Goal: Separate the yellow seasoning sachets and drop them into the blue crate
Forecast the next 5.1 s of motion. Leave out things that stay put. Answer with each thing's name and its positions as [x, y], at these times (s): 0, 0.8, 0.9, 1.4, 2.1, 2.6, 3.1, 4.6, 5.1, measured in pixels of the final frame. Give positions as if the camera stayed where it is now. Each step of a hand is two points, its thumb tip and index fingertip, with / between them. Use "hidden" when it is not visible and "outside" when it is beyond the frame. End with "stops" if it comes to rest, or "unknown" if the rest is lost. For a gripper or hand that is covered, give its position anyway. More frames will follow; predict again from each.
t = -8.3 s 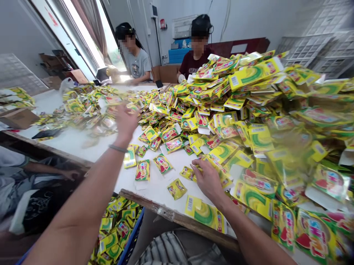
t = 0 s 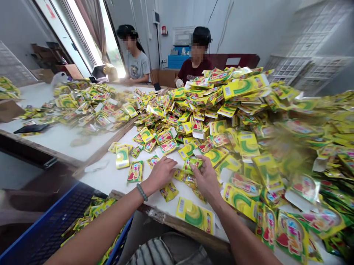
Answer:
yellow watermelon-print box: [135, 172] [135, 172] [135, 172] [135, 172] [135, 172] [135, 172] [135, 172] [152, 180] [165, 189]
bunch of small yellow sachets: [193, 164] [195, 163] [194, 162] [184, 167] [179, 172] [177, 171] [171, 180] hidden [183, 174]
left hand: [176, 166]/[178, 165] [177, 138]/[177, 139] [174, 139]/[172, 142] [172, 168]/[165, 160] [159, 173]/[155, 167] [166, 176]/[161, 172] [174, 180]/[167, 176] [149, 187]/[149, 177] [169, 185]/[169, 181]
right hand: [192, 165]/[195, 157] [195, 163]/[195, 158] [195, 163]/[195, 158] [189, 168]/[190, 162] [180, 175]/[179, 169] [180, 173]/[178, 165] [176, 179]/[178, 170] unknown

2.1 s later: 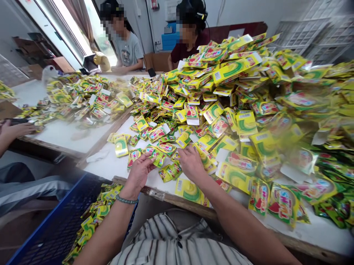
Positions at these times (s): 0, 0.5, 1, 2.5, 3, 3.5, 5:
yellow watermelon-print box: [134, 158] [134, 158] [134, 158] [146, 167] [161, 172] [164, 172] [115, 142]
bunch of small yellow sachets: [176, 156] [173, 155] [167, 163] hidden [179, 157] [175, 155] hidden
left hand: [155, 158]/[151, 153] [162, 160]/[158, 157] [169, 163]/[163, 160] [148, 171]/[147, 163] [165, 167]/[166, 165] [168, 167]/[167, 162] [117, 132]/[113, 133]

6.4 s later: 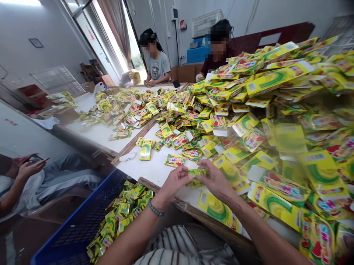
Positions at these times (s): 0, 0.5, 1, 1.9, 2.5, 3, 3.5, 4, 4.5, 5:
yellow watermelon-print box: [175, 160] [175, 160] [185, 170] [193, 180] [192, 177] [189, 178] hidden hidden hidden hidden
bunch of small yellow sachets: [196, 174] [203, 169] [207, 164] [206, 165] [201, 165] hidden hidden hidden hidden hidden
left hand: [194, 176]/[190, 173] [189, 166]/[186, 158] [187, 176]/[178, 170] [195, 184]/[194, 173] [193, 177]/[193, 169] [195, 178]/[195, 180] [155, 133]/[149, 131] [179, 152]/[178, 146] [185, 125]/[185, 121] [191, 136]/[190, 134]
right hand: [196, 176]/[196, 165] [196, 169]/[199, 169] [204, 163]/[207, 159] [202, 168]/[202, 160] [202, 168]/[201, 167] [196, 171]/[200, 157] [204, 165]/[204, 158] [201, 169]/[198, 167] [205, 167]/[201, 166] [204, 164]/[202, 158]

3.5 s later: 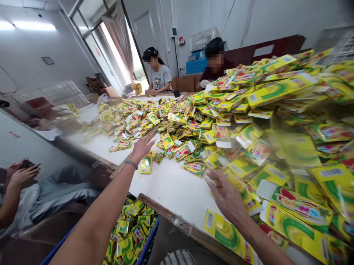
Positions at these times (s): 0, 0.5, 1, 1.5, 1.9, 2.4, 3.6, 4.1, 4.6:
bunch of small yellow sachets: hidden hidden hidden [189, 154] [197, 182] [213, 179] [214, 177] [210, 180] [201, 186]
left hand: [156, 145]/[149, 142] [181, 165]/[180, 158] [186, 135]/[186, 131] [193, 148]/[191, 145] [203, 192]/[200, 184] [186, 168]/[184, 170] [170, 178]/[163, 162] [179, 170]/[176, 176] [197, 190]/[194, 188]
right hand: [209, 181]/[207, 172] [205, 185]/[202, 182] [210, 182]/[205, 182] [208, 179]/[206, 172] [202, 184]/[202, 184] [212, 178]/[211, 176] [214, 177]/[216, 171] [210, 180]/[210, 175] unknown

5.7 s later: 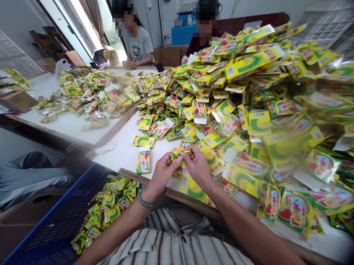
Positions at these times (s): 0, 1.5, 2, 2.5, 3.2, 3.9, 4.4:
yellow watermelon-print box: [144, 160] [163, 167] [173, 167] [173, 169] [170, 171] [157, 163] hidden
bunch of small yellow sachets: [181, 152] [184, 150] [184, 152] [182, 152] [176, 156] hidden hidden
left hand: [181, 159]/[178, 158] [168, 166]/[155, 163] [174, 165]/[170, 158] [175, 164]/[172, 157] [174, 167]/[173, 158] [160, 151]/[158, 149] [168, 146]/[165, 145]
right hand: [182, 152]/[183, 151] [184, 151]/[188, 154] [181, 154]/[182, 156] [180, 155]/[180, 147] [175, 159]/[177, 167] [182, 156]/[179, 154] [186, 159]/[181, 151]

